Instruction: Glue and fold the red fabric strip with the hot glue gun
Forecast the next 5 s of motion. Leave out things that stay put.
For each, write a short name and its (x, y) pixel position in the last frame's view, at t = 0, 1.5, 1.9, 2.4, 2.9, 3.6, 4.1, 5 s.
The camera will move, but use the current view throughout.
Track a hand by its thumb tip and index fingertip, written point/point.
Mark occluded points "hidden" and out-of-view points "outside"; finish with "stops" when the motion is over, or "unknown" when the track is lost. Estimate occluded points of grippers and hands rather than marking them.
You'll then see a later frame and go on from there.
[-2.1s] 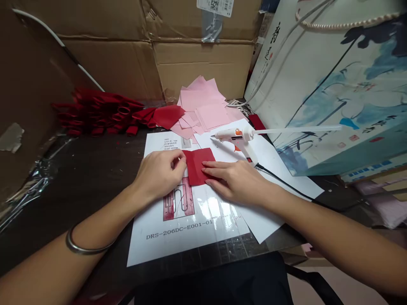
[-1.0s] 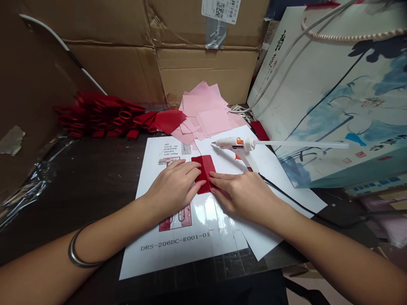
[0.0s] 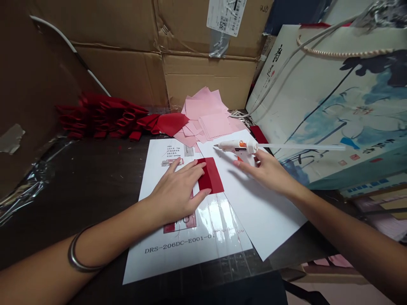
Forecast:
white hot glue gun: (242, 149) (259, 181) (243, 152) (238, 152) (236, 152) (237, 152) (238, 155) (261, 184)
right hand: (235, 160)/(239, 159) (255, 192)/(284, 204) (239, 160)/(255, 175) (234, 158)/(249, 171) (233, 158)/(251, 170) (234, 159)/(248, 171) (235, 162)/(251, 173) (257, 197)/(283, 212)

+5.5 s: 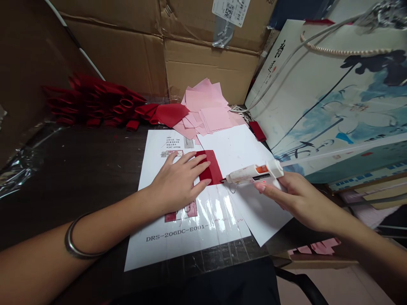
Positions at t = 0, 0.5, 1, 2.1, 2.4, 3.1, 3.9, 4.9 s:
white hot glue gun: (259, 174) (260, 173) (257, 169) (241, 159) (240, 167) (248, 151) (250, 139) (251, 139)
right hand: (255, 183)/(289, 199) (255, 183)/(287, 198) (252, 178)/(284, 195) (241, 168)/(250, 176) (245, 172)/(241, 173) (244, 159)/(260, 178) (243, 148)/(245, 153) (221, 160)/(215, 166)

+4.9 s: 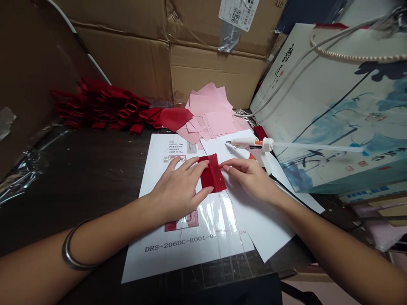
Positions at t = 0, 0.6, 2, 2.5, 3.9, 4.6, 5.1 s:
left hand: (211, 186)/(210, 164) (213, 190)/(208, 170) (204, 182)/(204, 169) (201, 180)/(201, 169) (200, 182)/(206, 161) (204, 182)/(209, 167) (204, 183)/(210, 167)
right hand: (225, 167)/(218, 173) (224, 174)/(214, 168) (214, 181)/(202, 174) (212, 182)/(201, 173) (212, 182)/(202, 173) (222, 195)/(204, 186) (223, 200)/(207, 194)

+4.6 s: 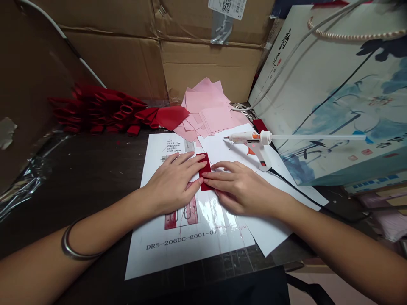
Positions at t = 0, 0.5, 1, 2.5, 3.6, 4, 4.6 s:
red fabric strip: (205, 171) (205, 171) (204, 172) (204, 171) (206, 172) (206, 171) (206, 163)
left hand: (202, 179)/(207, 164) (202, 181)/(208, 164) (202, 182)/(208, 164) (201, 182)/(208, 164) (202, 181)/(208, 162) (202, 180)/(208, 163) (200, 161)/(190, 140)
right hand: (220, 192)/(202, 183) (222, 196)/(206, 191) (218, 197)/(204, 190) (211, 205)/(204, 192) (224, 161)/(234, 177) (230, 151)/(253, 178) (210, 171)/(217, 176)

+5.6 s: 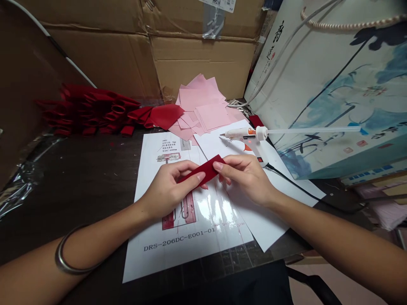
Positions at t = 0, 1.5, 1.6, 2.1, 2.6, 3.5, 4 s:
red fabric strip: (203, 172) (210, 163) (210, 163) (209, 161) (210, 161) (212, 162) (213, 169)
left hand: (208, 174)/(209, 180) (201, 163)/(204, 161) (202, 162)/(204, 161) (201, 161)/(203, 159) (199, 161)/(203, 163) (204, 167)/(207, 163) (202, 174)/(213, 165)
right hand: (213, 165)/(220, 184) (223, 160)/(230, 176) (222, 160)/(222, 168) (221, 161)/(217, 162) (225, 158)/(223, 163) (223, 158)/(221, 163) (223, 165)/(212, 163)

